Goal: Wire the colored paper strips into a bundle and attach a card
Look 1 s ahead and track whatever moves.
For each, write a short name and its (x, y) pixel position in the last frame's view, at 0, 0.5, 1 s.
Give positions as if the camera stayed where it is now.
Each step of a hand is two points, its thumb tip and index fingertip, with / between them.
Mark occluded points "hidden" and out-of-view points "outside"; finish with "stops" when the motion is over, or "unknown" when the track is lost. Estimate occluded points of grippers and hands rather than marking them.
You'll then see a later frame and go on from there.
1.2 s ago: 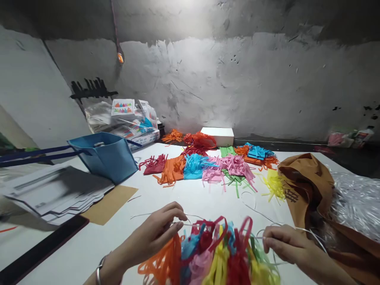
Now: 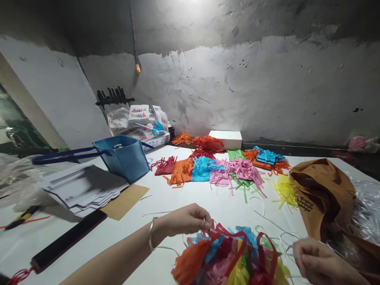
multicolored paper tassel bundle: (230, 257) (232, 227) (243, 234)
left hand: (216, 224)/(210, 230) (241, 251)/(242, 249) (248, 262)/(256, 261)
right hand: (292, 241)/(296, 259) (239, 229)/(239, 247) (251, 261)/outside

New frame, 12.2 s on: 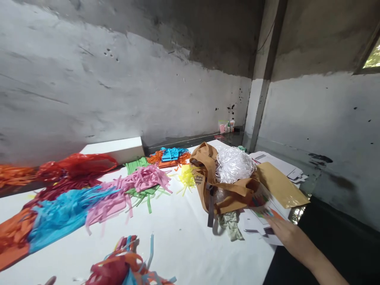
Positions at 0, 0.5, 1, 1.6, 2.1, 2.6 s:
printed tassel packaging card: (268, 215) (221, 259) outside outside outside hidden

